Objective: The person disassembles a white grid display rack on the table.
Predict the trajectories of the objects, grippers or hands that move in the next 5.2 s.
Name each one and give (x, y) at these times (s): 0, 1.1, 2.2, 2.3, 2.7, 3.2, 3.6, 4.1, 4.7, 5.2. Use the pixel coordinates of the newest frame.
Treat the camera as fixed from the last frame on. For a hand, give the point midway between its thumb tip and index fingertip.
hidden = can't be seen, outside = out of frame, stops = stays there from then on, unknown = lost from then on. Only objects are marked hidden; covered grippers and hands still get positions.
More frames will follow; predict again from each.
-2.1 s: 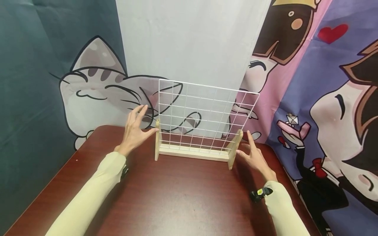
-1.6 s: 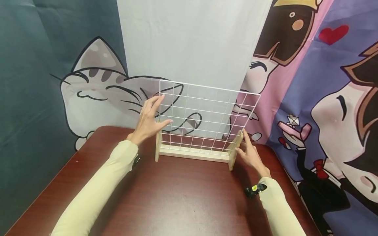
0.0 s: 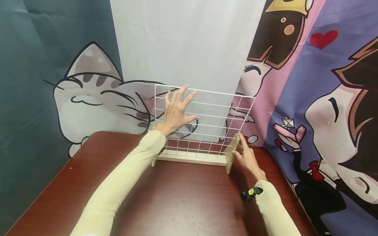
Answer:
white wire grid panel: (198, 124) (198, 124) (197, 123) (197, 123) (197, 123) (198, 119) (199, 116) (201, 110) (202, 106) (203, 103)
left hand: (197, 104) (198, 102) (197, 101) (197, 101) (196, 100) (197, 96) (198, 90) (200, 82) (202, 76) (203, 73)

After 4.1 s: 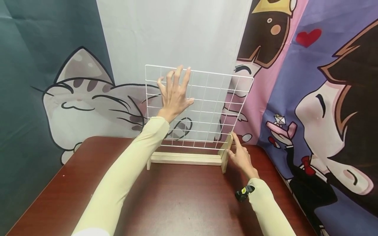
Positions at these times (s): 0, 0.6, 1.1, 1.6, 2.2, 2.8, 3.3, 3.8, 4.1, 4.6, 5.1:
white wire grid panel: (193, 111) (194, 106) (194, 104) (195, 102) (194, 96) (190, 87) (184, 84) (173, 90) (166, 96) (149, 108) (135, 120)
left hand: (191, 83) (192, 77) (194, 74) (194, 71) (193, 62) (187, 49) (179, 45) (169, 50) (161, 55) (146, 70) (131, 81)

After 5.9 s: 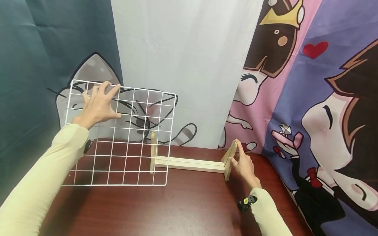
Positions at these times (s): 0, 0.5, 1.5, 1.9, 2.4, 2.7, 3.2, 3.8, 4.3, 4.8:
white wire grid panel: (118, 136) (108, 142) (96, 149) (92, 155) (92, 162) (93, 166) (99, 169) (101, 175) (102, 178) (102, 179)
left hand: (119, 100) (110, 106) (98, 113) (100, 121) (104, 129) (105, 136) (109, 140) (109, 149) (109, 153) (108, 153)

